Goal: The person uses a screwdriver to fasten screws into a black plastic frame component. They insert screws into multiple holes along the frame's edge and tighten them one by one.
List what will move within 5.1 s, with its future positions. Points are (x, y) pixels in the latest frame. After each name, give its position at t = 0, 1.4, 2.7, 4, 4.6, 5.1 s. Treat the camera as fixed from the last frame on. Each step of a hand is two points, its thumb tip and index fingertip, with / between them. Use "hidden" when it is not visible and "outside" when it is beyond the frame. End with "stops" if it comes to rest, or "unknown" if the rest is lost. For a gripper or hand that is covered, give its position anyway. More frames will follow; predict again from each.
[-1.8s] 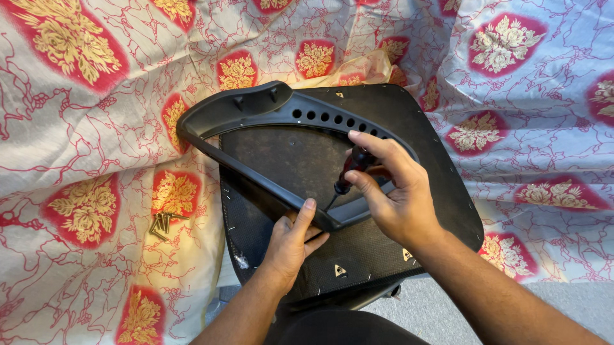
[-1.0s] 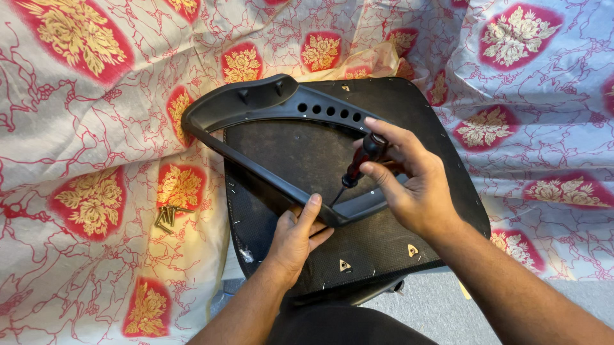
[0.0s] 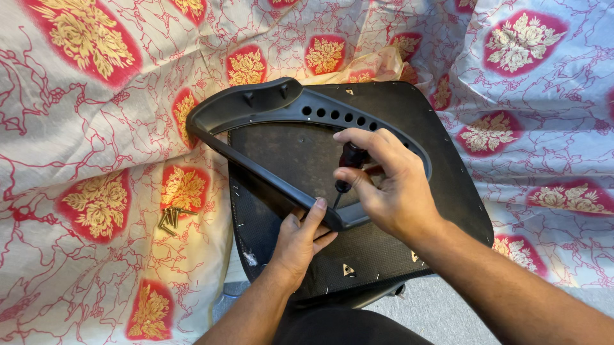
red and black screwdriver: (347, 170) (342, 172) (331, 176) (389, 181) stops
left hand: (320, 201)/(322, 206) (317, 201)/(324, 210) (317, 201)/(324, 209) (375, 208)/(368, 200) (382, 211)/(382, 196) (380, 211)/(379, 201)
right hand: (338, 177)/(336, 139) (351, 178)/(326, 131) (344, 187)/(320, 162) (383, 175)/(388, 161) (394, 129)/(399, 170) (378, 140)/(400, 172)

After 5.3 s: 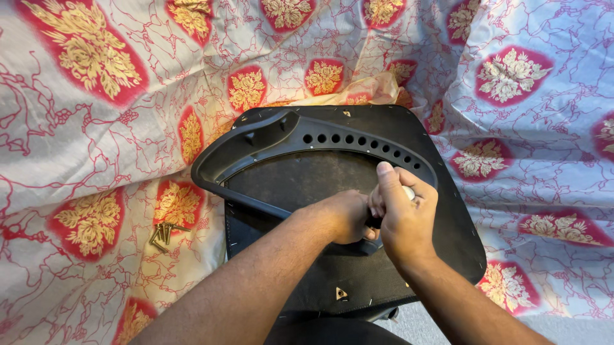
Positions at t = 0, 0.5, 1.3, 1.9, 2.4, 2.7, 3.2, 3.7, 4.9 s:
right hand: (381, 170)/(383, 204) (392, 165)/(394, 198) (371, 187)/(384, 199) (369, 175)/(381, 197) (371, 175)/(378, 203) (369, 171)/(374, 198) (369, 174)/(374, 202) (393, 154)/(389, 192) (379, 173)/(385, 189)

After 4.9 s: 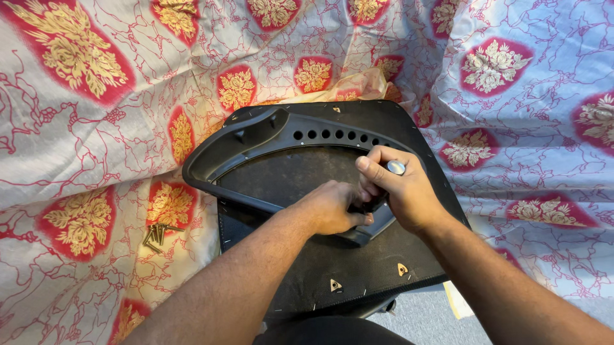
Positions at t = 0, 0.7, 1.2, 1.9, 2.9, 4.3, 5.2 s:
red and black screwdriver: (372, 198) (452, 191) (423, 189) (415, 188) (388, 198) (381, 198) (396, 195)
left hand: (370, 224)/(362, 214) (360, 256)/(355, 235) (361, 246)/(368, 223) (363, 247)/(369, 223) (383, 225)/(379, 215) (382, 209)/(389, 208) (388, 213)/(395, 205)
right hand: (366, 161)/(373, 177) (485, 135)/(477, 168) (444, 136)/(445, 167) (428, 135)/(432, 167) (407, 161)/(397, 175) (371, 158)/(376, 188) (400, 141)/(398, 171)

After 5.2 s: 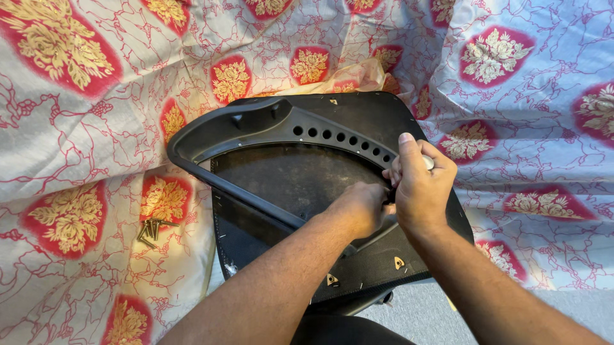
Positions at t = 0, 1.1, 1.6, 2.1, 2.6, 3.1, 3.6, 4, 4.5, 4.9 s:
black plastic armrest frame: (305, 133) (310, 129) (306, 130) (308, 130) (309, 124) (307, 126) (308, 126) (313, 124) (310, 129) (310, 129)
red and black screwdriver: (394, 190) (454, 186) (437, 180) (424, 177) (415, 177) (410, 188) (412, 188) (410, 188) (407, 190) (417, 193)
left hand: (386, 208)/(392, 200) (340, 257)/(355, 224) (398, 238)/(383, 208) (399, 240)/(383, 210) (397, 239)/(381, 212) (395, 238)/(380, 214) (395, 241)/(380, 221) (398, 241)/(382, 217) (398, 242)/(383, 215) (396, 245)/(380, 221)
right hand: (399, 135)/(397, 166) (496, 127)/(487, 163) (463, 122)/(460, 157) (452, 128)/(428, 151) (423, 136)/(421, 163) (410, 165)/(409, 166) (416, 150)/(421, 171) (407, 142)/(413, 168) (393, 177)/(402, 193) (429, 143)/(431, 174)

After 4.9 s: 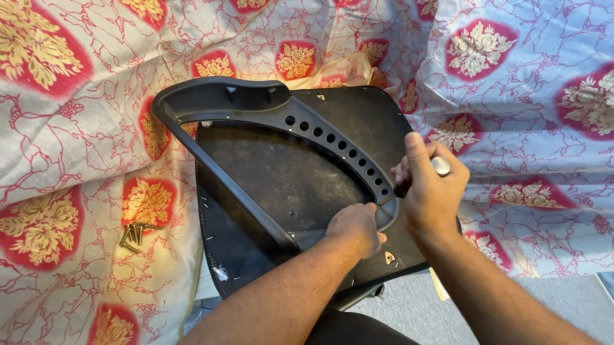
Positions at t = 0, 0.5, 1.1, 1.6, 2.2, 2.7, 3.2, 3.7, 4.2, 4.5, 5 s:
black plastic armrest frame: (296, 125) (348, 139) (361, 147) (379, 176) (376, 174) (375, 189) (376, 189) (371, 193) stops
red and black screwdriver: (404, 187) (452, 182) (442, 185) (398, 179) (387, 181) (381, 169) (382, 170) (373, 173) (374, 175) (380, 168) (379, 173)
left hand: (385, 240)/(369, 215) (331, 279)/(354, 243) (367, 238)/(350, 218) (356, 246)/(343, 223) (356, 247)/(340, 215) (356, 246)/(341, 215) (358, 248)/(342, 217) (355, 248)/(340, 216) (355, 248)/(341, 218) (356, 248)/(342, 219) (357, 247)/(340, 214)
right hand: (415, 136)/(417, 167) (487, 122)/(477, 156) (471, 128)/(464, 162) (420, 123)/(418, 156) (399, 124)/(398, 154) (400, 121)/(379, 139) (400, 113)/(396, 139) (397, 109)/(390, 144) (399, 109)/(397, 142) (385, 120)/(391, 148) (386, 139)/(385, 146)

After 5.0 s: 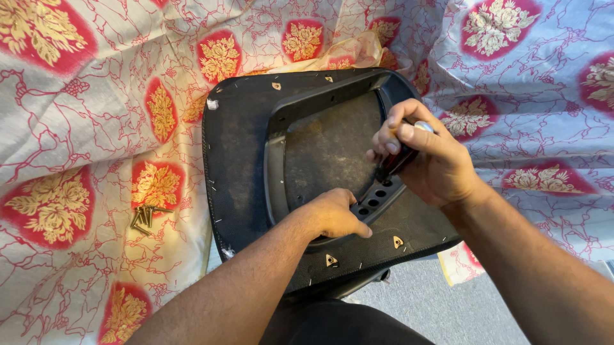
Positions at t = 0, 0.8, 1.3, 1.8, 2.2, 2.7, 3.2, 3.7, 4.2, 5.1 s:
black plastic armrest frame: (385, 187) (393, 170) (382, 203) stops
red and black screwdriver: (396, 161) (414, 156) (456, 165) (432, 162) (431, 161) (427, 157) (414, 163) (421, 160) (406, 164) (421, 158)
left hand: (368, 237)/(351, 204) (377, 234)/(357, 198) (337, 238)/(332, 197) (394, 233)/(370, 197) stops
right hand: (405, 126)/(403, 133) (429, 101)/(433, 126) (522, 105)/(489, 133) (478, 111)/(455, 136) (474, 108)/(450, 136) (470, 111)/(440, 125) (456, 106)/(439, 129) (453, 97)/(441, 128) (422, 103)/(420, 139) (449, 96)/(437, 122)

